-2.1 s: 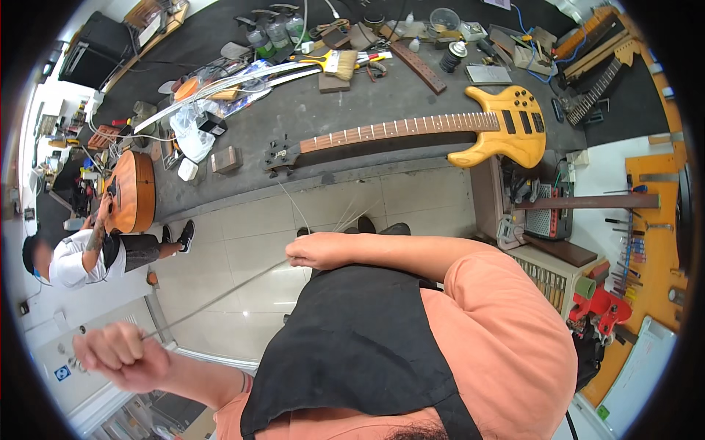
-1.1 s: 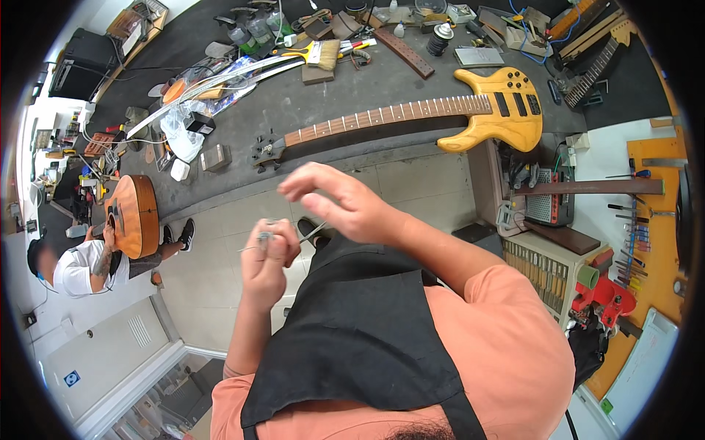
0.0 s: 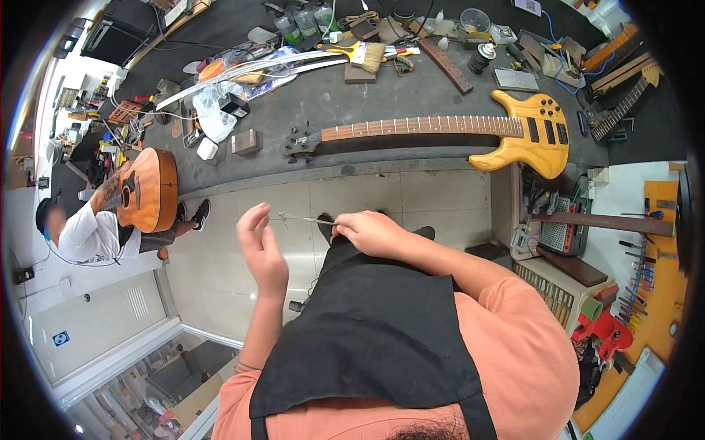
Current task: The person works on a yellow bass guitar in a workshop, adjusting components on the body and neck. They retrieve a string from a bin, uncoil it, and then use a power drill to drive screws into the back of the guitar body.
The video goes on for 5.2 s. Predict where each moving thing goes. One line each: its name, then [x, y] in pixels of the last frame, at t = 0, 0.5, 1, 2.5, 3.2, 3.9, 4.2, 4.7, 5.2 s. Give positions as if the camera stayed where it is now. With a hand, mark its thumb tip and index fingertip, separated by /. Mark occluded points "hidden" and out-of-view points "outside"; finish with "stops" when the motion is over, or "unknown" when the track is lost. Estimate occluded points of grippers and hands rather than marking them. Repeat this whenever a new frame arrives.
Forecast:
bundle of metal bass strings: [322, 221] [320, 171] [297, 170] [325, 192] [361, 152] [267, 157] [288, 164] [291, 135] [263, 144]
left hand: [279, 222]/[272, 205] [226, 198]/[239, 207] [306, 216]/[311, 208] [287, 207]/[298, 222] [333, 192]/[333, 190] [221, 169]/[234, 170] [249, 182]/[259, 191] [247, 187]/[257, 192] [223, 195]/[231, 195]
right hand: [340, 227]/[337, 230] [365, 196]/[356, 198] [319, 233]/[320, 231] [354, 158]/[347, 165] [340, 157]/[335, 173] [363, 196]/[354, 203] [419, 119]/[414, 118] [381, 152]/[375, 153] [384, 155]/[380, 150]

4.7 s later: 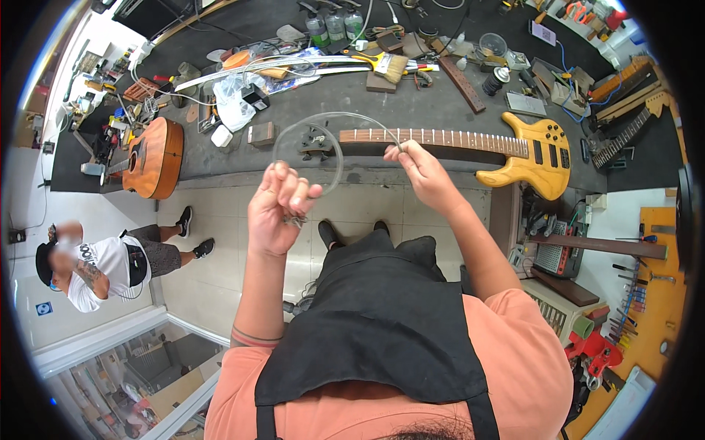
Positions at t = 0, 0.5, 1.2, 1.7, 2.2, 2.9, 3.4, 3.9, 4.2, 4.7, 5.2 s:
bundle of metal bass strings: [319, 126] [292, 131] [385, 164] [340, 137] [310, 135] [318, 144] [244, 179] [173, 249] [170, 280] [163, 300] [152, 272]
left hand: [271, 169]/[281, 175] [245, 175]/[254, 176] [347, 179]/[356, 190] [306, 149]/[317, 151] [265, 155]/[274, 155] [275, 160]/[289, 161] [215, 203]/[226, 198] [166, 281]/[172, 271] [164, 318]/[165, 307] [175, 323]/[174, 319] [157, 291]/[159, 289]
right hand: [399, 154]/[393, 155] [403, 157]/[399, 153] [387, 155]/[376, 160] [370, 161]/[353, 167] [419, 158]/[408, 171] [359, 172]/[363, 173] [307, 179]/[313, 188] [218, 253]/[224, 247] [215, 255]/[219, 246] [158, 264]/[162, 272] [160, 272]/[162, 280]

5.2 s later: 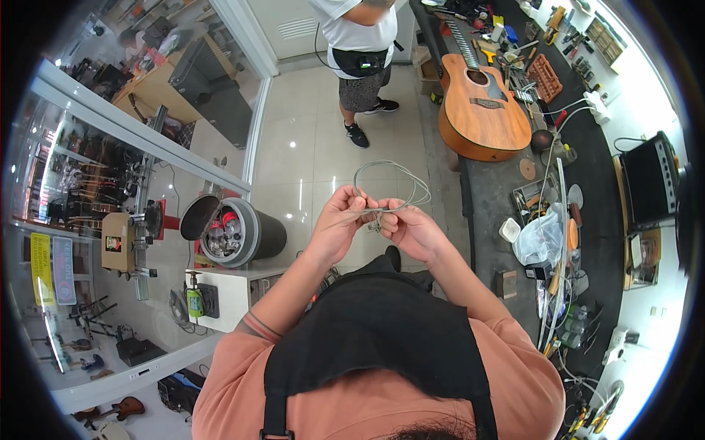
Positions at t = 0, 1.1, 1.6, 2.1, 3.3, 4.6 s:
bundle of metal bass strings: [388, 187] [284, 192] [217, 236] hidden hidden hidden
yellow and black cordless drill: [608, 409] [608, 409] [608, 409] [608, 409] [608, 409] [594, 418]
left hand: [360, 196]/[362, 197] [277, 209]/[284, 202] [224, 238]/[224, 236] [304, 255]/[306, 251] [444, 365]/[450, 360] [421, 378]/[424, 365]
right hand: [390, 206]/[376, 205] [306, 170]/[299, 187] [357, 241]/[362, 243] [415, 300]/[415, 291] [429, 438]/[432, 432] [590, 419]/[592, 418]

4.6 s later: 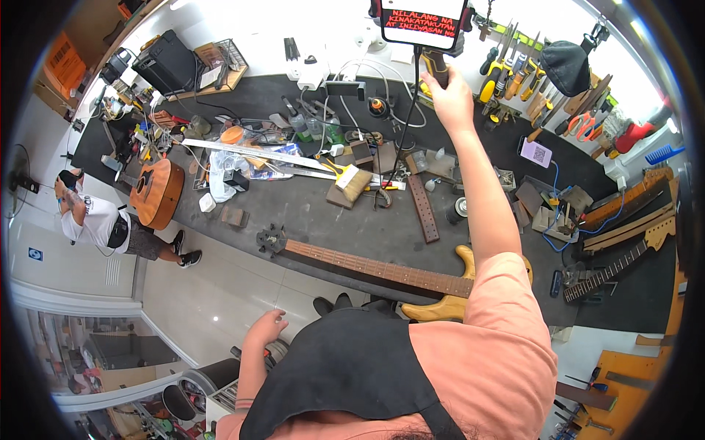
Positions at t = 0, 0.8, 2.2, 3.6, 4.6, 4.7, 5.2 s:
yellow wooden bass guitar: [457, 287] [457, 287] [457, 287] [457, 287] [452, 268] stops
yellow and black cordless drill: [436, 66] [467, 260] [313, 333] [352, 323] [340, 315] stops
left hand: [287, 323]/[283, 313] [390, 309]/[406, 268] [310, 340]/[317, 333] [350, 324]/[360, 310] [336, 313]/[340, 301] [336, 313]/[339, 301] [332, 312]/[334, 300]
right hand: [426, 75]/[440, 70] [438, 271]/[454, 268] [326, 397]/[334, 391] [424, 342]/[426, 339] [434, 281]/[441, 265] [440, 282]/[446, 265] [431, 276]/[437, 265]

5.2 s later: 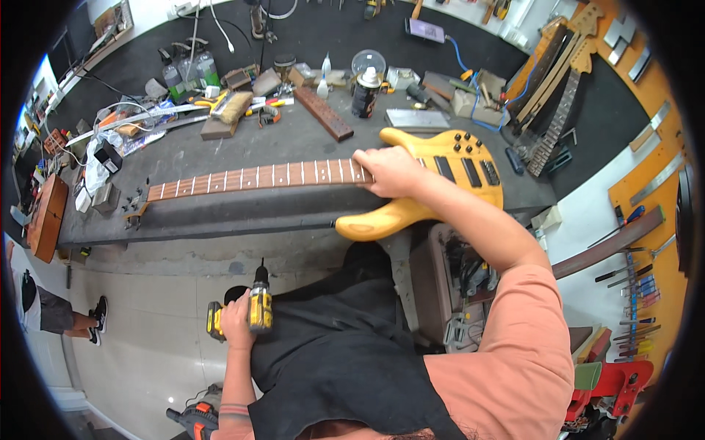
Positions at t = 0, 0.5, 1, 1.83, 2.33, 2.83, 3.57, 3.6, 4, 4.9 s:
yellow wooden bass guitar: [386, 170] [470, 204] [469, 238] [445, 242] [451, 233] [449, 238] [449, 248] [449, 248] [451, 243] [457, 240]
yellow and black cordless drill: [254, 309] [224, 328] [280, 362] [315, 360] [314, 350] [327, 356] [330, 370] [328, 371] [322, 380] [335, 359]
left hand: [252, 312]/[246, 290] [249, 332]/[239, 316] [308, 371]/[290, 335] [330, 365]/[319, 323] [332, 357]/[320, 310] [336, 347]/[334, 308] [336, 363]/[331, 325] [334, 363]/[328, 325] [311, 355]/[316, 334] [340, 348]/[344, 316]
right hand: [362, 184]/[364, 164] [391, 262]/[393, 197] [493, 248]/[457, 228] [459, 244]/[429, 219] [470, 223]/[434, 212] [467, 230]/[430, 216] [468, 238]/[434, 220] [469, 237]/[434, 219] [470, 235]/[435, 223] [476, 230]/[443, 221]

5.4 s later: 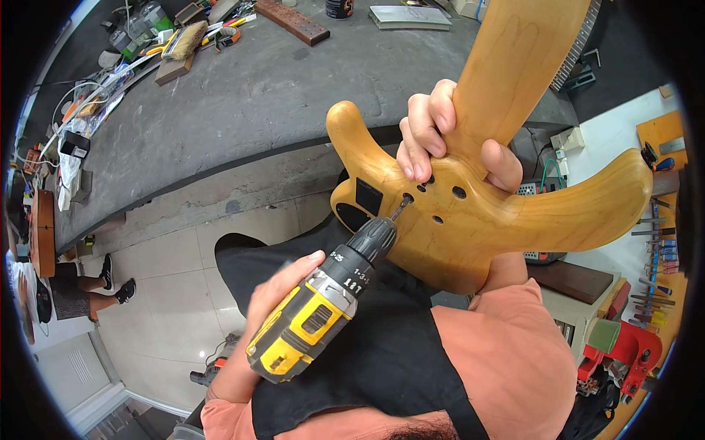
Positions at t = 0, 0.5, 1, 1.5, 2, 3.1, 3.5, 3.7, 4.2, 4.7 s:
yellow wooden bass guitar: [466, 156] [467, 157] [466, 159] [462, 157] [461, 158] [451, 163] [457, 163] [456, 165] [457, 164] [450, 167]
yellow and black cordless drill: [311, 313] [312, 324] [305, 338] [329, 340] [335, 340] [328, 353] [310, 364] [322, 355] [326, 346] [321, 350]
left hand: [327, 306]/[321, 257] [329, 315]/[312, 270] [319, 320]/[306, 284] [344, 324]/[336, 284] [344, 318]/[347, 285] [332, 328]/[332, 299] [336, 340]/[314, 306] [343, 325]/[320, 288] [343, 322]/[329, 281] [333, 316]/[335, 291]
right hand: [506, 148]/[449, 127] [503, 145]/[452, 126] [506, 145]/[450, 126] [501, 139]/[441, 124] [502, 139]/[442, 125] [486, 145]/[430, 125] [492, 145]/[435, 126] [491, 147]/[434, 125] [492, 148]/[433, 128] [491, 162]/[425, 130]

